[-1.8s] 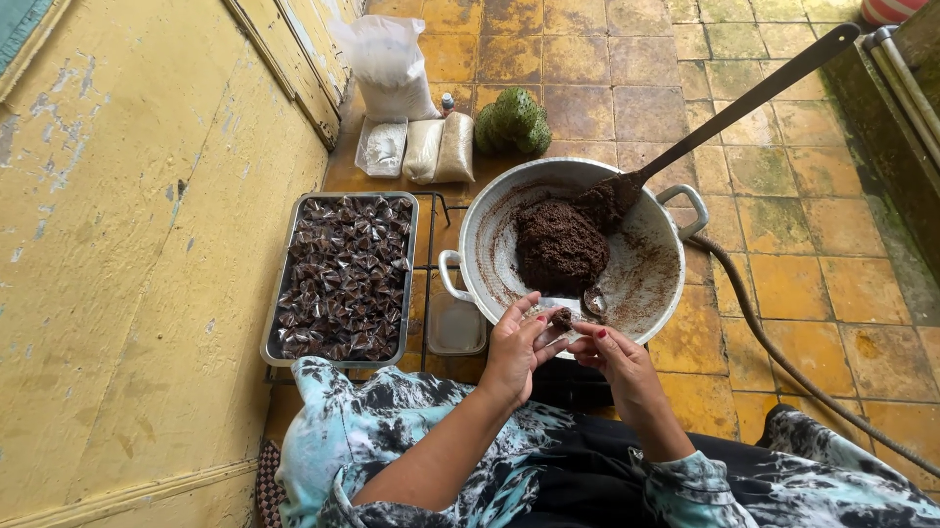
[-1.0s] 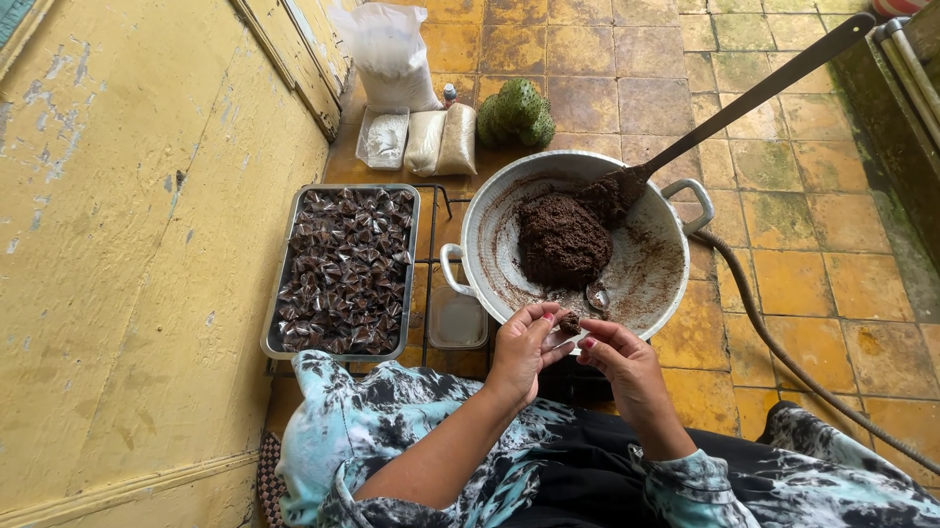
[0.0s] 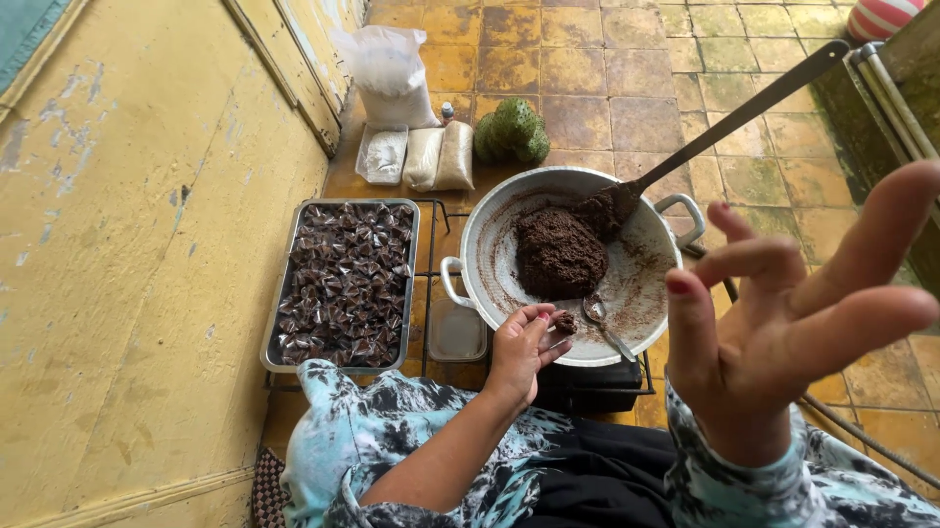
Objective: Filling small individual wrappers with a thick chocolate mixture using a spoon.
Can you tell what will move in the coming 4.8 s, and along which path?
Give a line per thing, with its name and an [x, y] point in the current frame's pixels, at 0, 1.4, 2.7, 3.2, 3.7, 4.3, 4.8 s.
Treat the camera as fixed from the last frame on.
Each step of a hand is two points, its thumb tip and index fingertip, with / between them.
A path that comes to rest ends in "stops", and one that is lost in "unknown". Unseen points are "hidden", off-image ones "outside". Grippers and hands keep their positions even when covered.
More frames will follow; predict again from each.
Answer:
clear plastic wrapper with chocolate filling: [560, 326] [553, 324] [590, 340] [594, 338] [603, 346] [604, 353] [604, 355]
left hand: [545, 317]/[553, 312] [533, 315]/[538, 306] [594, 348]/[595, 325] [585, 331]/[586, 315] [596, 344]/[604, 327] [599, 353]/[608, 335] [607, 361]/[610, 336]
right hand: [693, 264]/[924, 305] [583, 348]/[584, 323] [615, 346]/[613, 324] [609, 344]/[612, 338] [619, 344]/[595, 309] [637, 351]/[582, 306] [619, 341]/[592, 301]

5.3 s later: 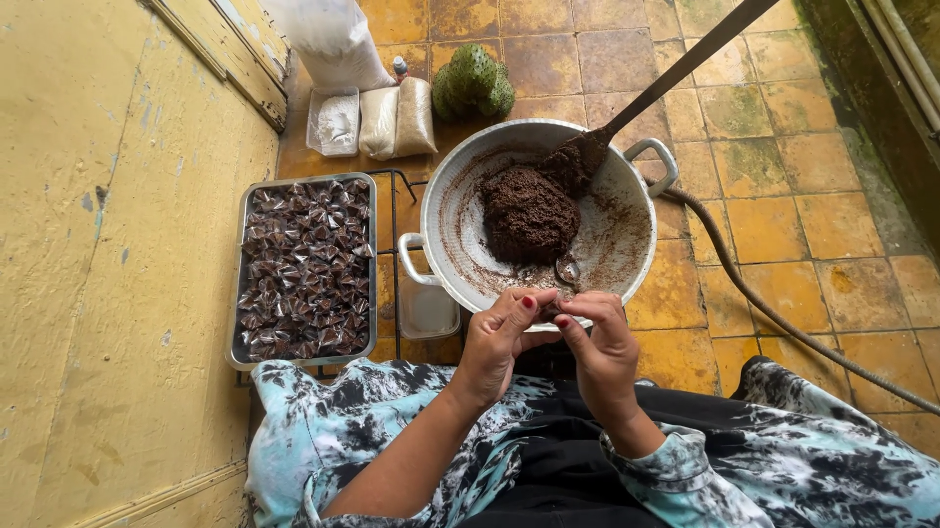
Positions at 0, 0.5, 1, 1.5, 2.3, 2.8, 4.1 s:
clear plastic wrapper with chocolate filling: [551, 308] [556, 328] [551, 318] [550, 314] [562, 322] [561, 310] [564, 326]
left hand: [533, 295]/[552, 289] [545, 312]/[551, 310] [540, 304]/[543, 297] [540, 307]/[544, 296] [554, 316]/[557, 304] [551, 315]/[548, 291] [559, 334]/[559, 322]
right hand: [558, 319]/[564, 306] [570, 318]/[564, 316] [561, 327]/[565, 294] [564, 321]/[563, 296] [576, 320]/[574, 304] [581, 309]/[571, 301] [578, 331]/[574, 326]

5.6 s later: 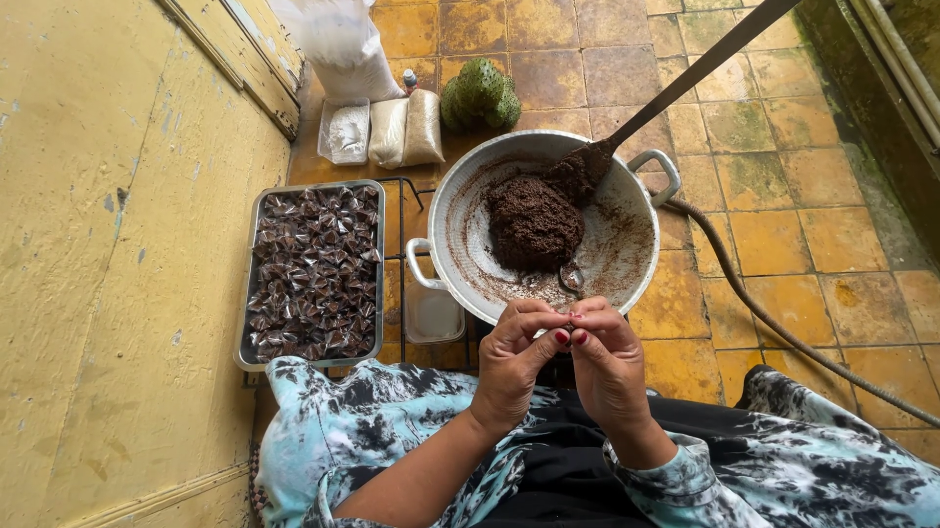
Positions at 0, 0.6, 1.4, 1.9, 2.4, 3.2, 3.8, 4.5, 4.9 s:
clear plastic wrapper with chocolate filling: [570, 329] [569, 331] [513, 313] [379, 344] hidden hidden hidden hidden hidden
left hand: [564, 328]/[564, 314] [565, 331]/[563, 317] [505, 314]/[501, 295] [444, 345]/[439, 324] [405, 318]/[412, 301] [218, 292]/[220, 266] [238, 277]/[240, 258] [275, 265]/[278, 250] [285, 263]/[287, 250]
right hand: [579, 330]/[577, 321] [578, 331]/[575, 324] [532, 318]/[521, 300] [391, 342]/[378, 334] [386, 309]/[374, 293] [445, 321]/[437, 303] [430, 316]/[428, 307] [422, 319]/[432, 320] [432, 312]/[441, 314]

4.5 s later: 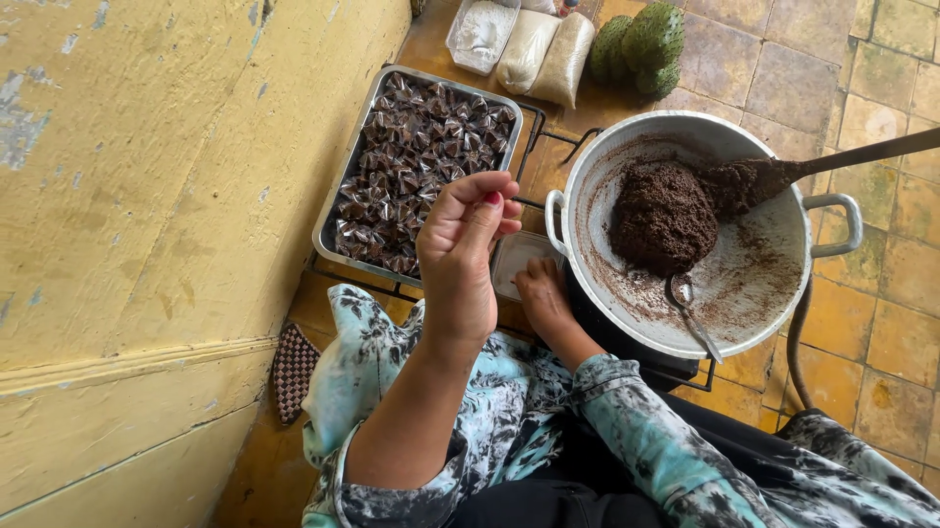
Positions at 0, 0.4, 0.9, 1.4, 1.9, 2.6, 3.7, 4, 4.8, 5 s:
clear plastic wrapper with chocolate filling: hidden hidden hidden hidden hidden [626, 294] [674, 168] [662, 133] [625, 120] [627, 122]
small metal spoon: [689, 312] [689, 312] [689, 312] [689, 312] [689, 312] [689, 312] [713, 290] [667, 283] [660, 277] [663, 276]
left hand: [495, 198]/[505, 181] [506, 200]/[515, 185] [519, 202]/[528, 185] [530, 207]/[542, 191] [538, 206]/[552, 192] [644, 323]/[639, 241] [666, 190]/[692, 169] [638, 164]/[652, 138] [594, 162]/[608, 137] [596, 163]/[612, 139]
right hand: [511, 277]/[523, 283] [521, 273]/[528, 278] [513, 279]/[520, 284] [503, 296]/[500, 293] [518, 302]/[523, 300] [647, 293]/[634, 306] [722, 302]/[715, 306] [664, 314]/[668, 299] [664, 303]/[659, 296] [669, 303]/[665, 292]

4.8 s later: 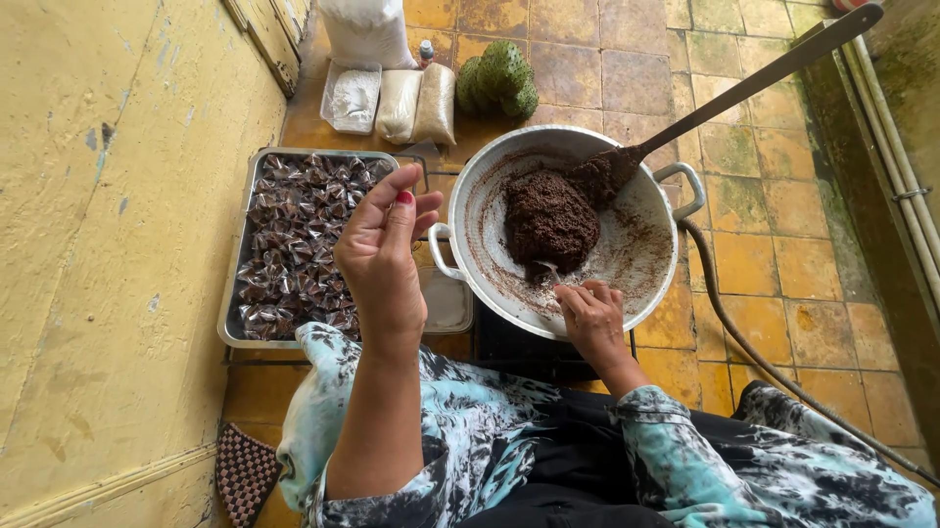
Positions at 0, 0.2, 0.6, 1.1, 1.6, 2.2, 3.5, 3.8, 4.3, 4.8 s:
clear plastic wrapper with chocolate filling: [420, 158] [424, 159] [431, 160] [441, 179] [461, 197] [518, 218] [554, 264] [553, 270] [546, 266] [540, 263]
small metal spoon: [554, 276] [558, 274] [556, 274] [560, 273] [548, 280] [562, 292] [621, 275] [601, 280] [593, 293] [595, 295]
left hand: [407, 199]/[412, 175] [411, 199]/[418, 176] [416, 200]/[423, 177] [430, 204]/[435, 182] [454, 211]/[461, 185] [506, 234]/[512, 203] [551, 282]/[549, 245] [552, 283]/[546, 246] [542, 279]/[536, 246] [533, 278]/[524, 244]
right hand: [563, 298]/[556, 293] [568, 297]/[562, 288] [566, 296]/[560, 287] [573, 294]/[568, 286] [576, 291]/[567, 289] [584, 301]/[578, 300] [667, 330]/[659, 308] [631, 344]/[627, 321] [608, 351]/[612, 333] [610, 347]/[616, 329]

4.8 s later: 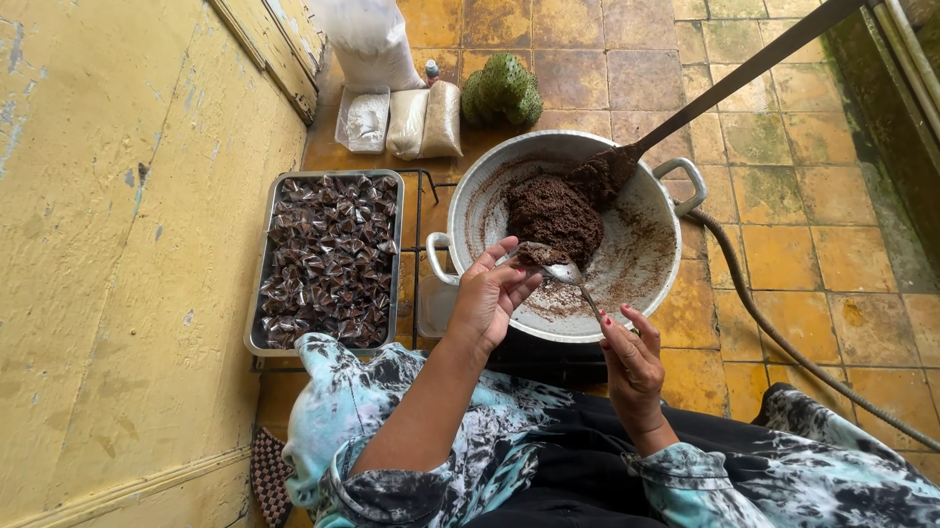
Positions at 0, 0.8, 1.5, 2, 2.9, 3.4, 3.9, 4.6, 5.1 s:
clear plastic wrapper with chocolate filling: [529, 260] [533, 262] [574, 311] [581, 316] [585, 313] [600, 323] [607, 317] [614, 348] [617, 350]
small metal spoon: [582, 289] [600, 270] [596, 291] stops
left hand: [521, 274]/[513, 243] [523, 283]/[517, 236] [552, 317]/[560, 270] [562, 325]/[569, 272] [564, 320]/[578, 278] [594, 322]/[597, 302] [599, 319]/[605, 301] [601, 346]/[613, 326] [617, 359]/[626, 329]
right hand: [600, 339]/[602, 321] [626, 329]/[625, 304] [614, 300]/[601, 286] [602, 320]/[598, 299] [612, 318]/[595, 298] [608, 336]/[621, 326] [634, 326]/[640, 315] [645, 346]/[590, 298] [644, 343]/[604, 293]

